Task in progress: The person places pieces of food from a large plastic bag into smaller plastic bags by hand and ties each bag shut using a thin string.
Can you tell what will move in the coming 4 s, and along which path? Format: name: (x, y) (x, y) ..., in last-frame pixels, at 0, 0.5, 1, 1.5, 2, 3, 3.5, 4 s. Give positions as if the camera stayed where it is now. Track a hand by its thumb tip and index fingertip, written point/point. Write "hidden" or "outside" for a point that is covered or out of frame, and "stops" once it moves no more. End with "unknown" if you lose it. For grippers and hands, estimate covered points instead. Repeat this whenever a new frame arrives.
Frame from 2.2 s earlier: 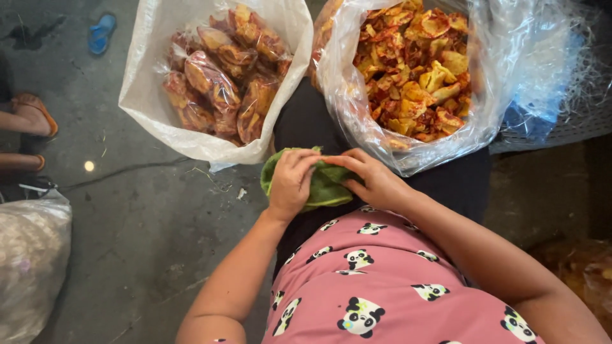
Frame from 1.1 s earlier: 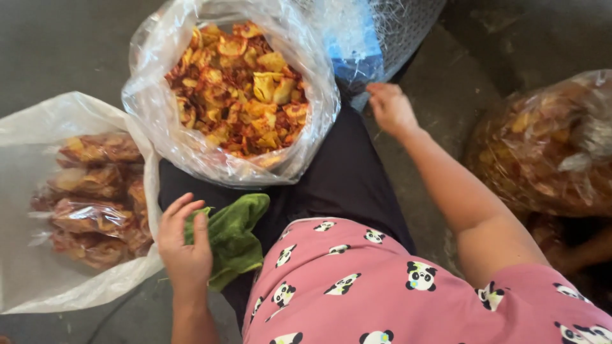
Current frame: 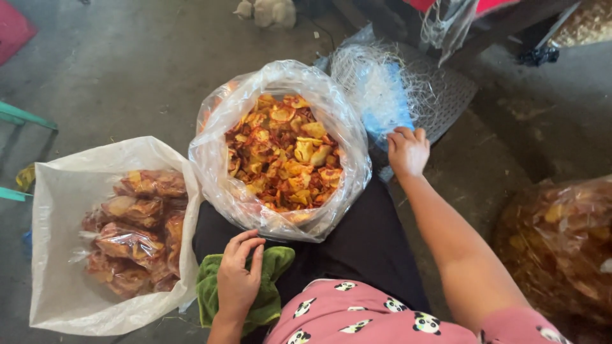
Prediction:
small clear plastic bag: hidden (332, 274) (267, 265) (319, 280) (323, 267) (299, 278) (304, 258) (253, 228)
left hand: (259, 247)/(263, 241) (355, 286)/(352, 246) (227, 251)/(220, 269) (321, 288)/(313, 260) (323, 302)/(325, 306) (290, 245)/(298, 248) (291, 252)/(301, 256) (228, 221)/(264, 177)
right hand: (391, 139)/(389, 137) (358, 266)/(349, 268) (322, 267)/(316, 239) (326, 271)/(331, 275) (350, 234)/(353, 237) (337, 310)/(310, 281) (327, 282)/(311, 282) (278, 271)/(248, 251)

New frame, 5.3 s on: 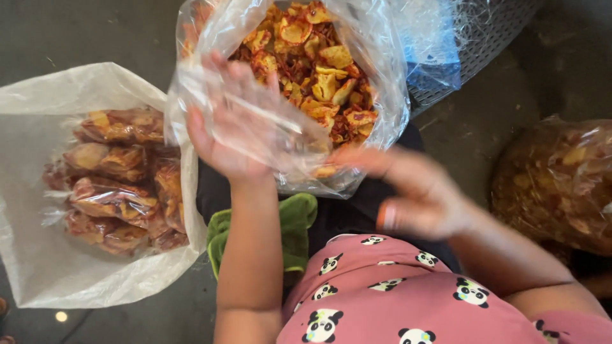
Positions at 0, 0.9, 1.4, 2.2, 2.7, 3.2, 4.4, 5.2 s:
small clear plastic bag: (253, 124) (184, 139) (179, 143) (165, 148) (169, 149) (183, 142) stops
small stack of orange chips: hidden hidden hidden hidden hidden hidden (333, 80) (317, 110)
left hand: (195, 109)/(212, 61) (124, 131)/(139, 71) (120, 135)/(134, 78) (108, 145)/(116, 89) (112, 143)/(120, 86) (128, 138)/(139, 81) stops
right hand: (382, 208)/(344, 161) (346, 95)/(335, 80) (349, 75)/(346, 70) (302, 20)/(312, 8) (330, 45)/(322, 23) (350, 92)/(339, 90) (344, 82)/(345, 84) (331, 103)/(323, 95)

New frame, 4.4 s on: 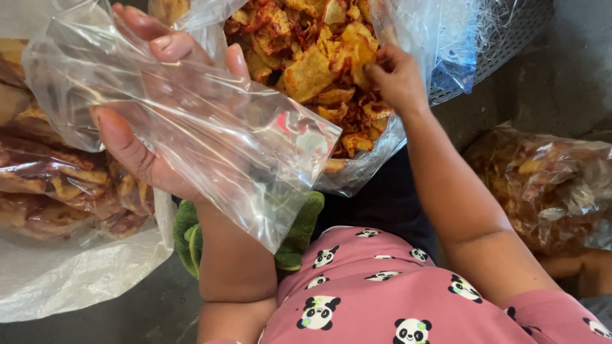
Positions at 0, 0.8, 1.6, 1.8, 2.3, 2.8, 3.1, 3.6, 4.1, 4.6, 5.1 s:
small clear plastic bag: (186, 124) (185, 122) (180, 126) (180, 127) (175, 123) (173, 123) (175, 121) (174, 120) (180, 120) stops
small stack of orange chips: (360, 57) (344, 93) (335, 71) (353, 62) (318, 75) (367, 38) (364, 109) (361, 114) (358, 119) stops
left hand: (105, 112)/(119, 13) (105, 110)/(119, 13) (94, 112)/(107, 16) (95, 114)/(107, 17) (86, 111)/(101, 15) (84, 112)/(94, 15) (89, 113)/(103, 20) (93, 111)/(101, 17) (101, 109)/(108, 15) stops
right hand: (371, 63)/(372, 66) (360, 88)/(357, 78) (350, 61)/(346, 58) (365, 45)/(362, 38) (327, 64)/(323, 63) (388, 48)/(388, 29) (384, 107)/(378, 98) (380, 110)/(369, 95) (382, 92)/(364, 66) (363, 17)/(371, 6) (379, 64)/(368, 55)

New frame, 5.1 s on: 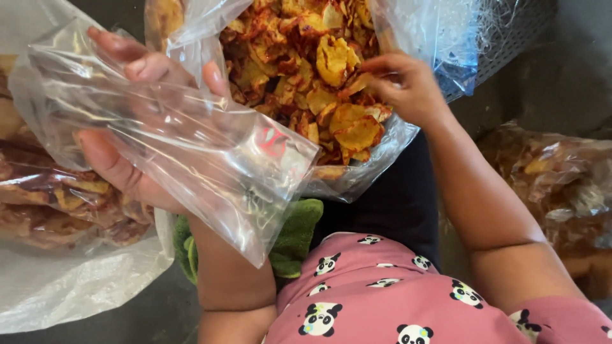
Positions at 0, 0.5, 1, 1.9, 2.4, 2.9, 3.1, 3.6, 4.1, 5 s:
small clear plastic bag: (172, 139) (233, 111) (224, 103) (231, 115) (232, 118) (260, 138) (271, 150) (302, 163) (329, 157) (341, 142)
small stack of orange chips: (356, 127) (356, 127) (356, 127) (368, 126) (371, 131) (464, 215) (475, 232) (488, 247) (453, 247) (481, 226)
left hand: (93, 131)/(100, 37) (180, 94)/(195, 22) (172, 92)/(187, 20) (176, 102)/(190, 23) (178, 107)/(194, 27) (184, 115)/(206, 55) (197, 133)/(219, 71) (226, 157)/(242, 94) (265, 128)/(312, 80) (275, 122)/(319, 48)
right hand: (377, 71)/(365, 62) outside (381, 4)/outside (372, 134)/(388, 106) (362, 156)/(376, 127) (444, 249)/(541, 231) (462, 270)/(564, 261) (471, 283)/(566, 283) (452, 283)/(509, 257) (481, 260)/(536, 226)

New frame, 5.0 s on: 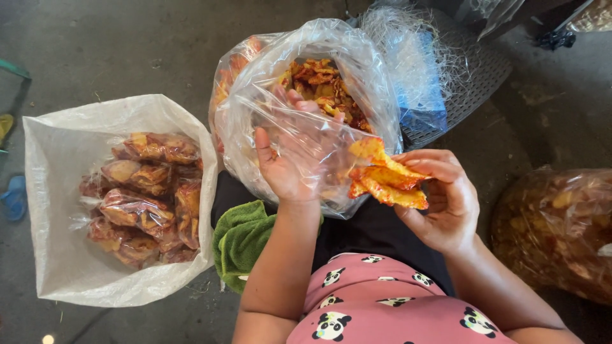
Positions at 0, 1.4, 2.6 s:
small clear plastic bag: (301, 141) (300, 173) (311, 167)
small stack of orange chips: (384, 175) (356, 154) (361, 151)
left hand: (260, 129)/(279, 90) (309, 167)/(330, 161) (326, 187)/(311, 164)
right hand: (391, 199)/(411, 165) (362, 163)/(366, 137) (349, 149)/(335, 145)

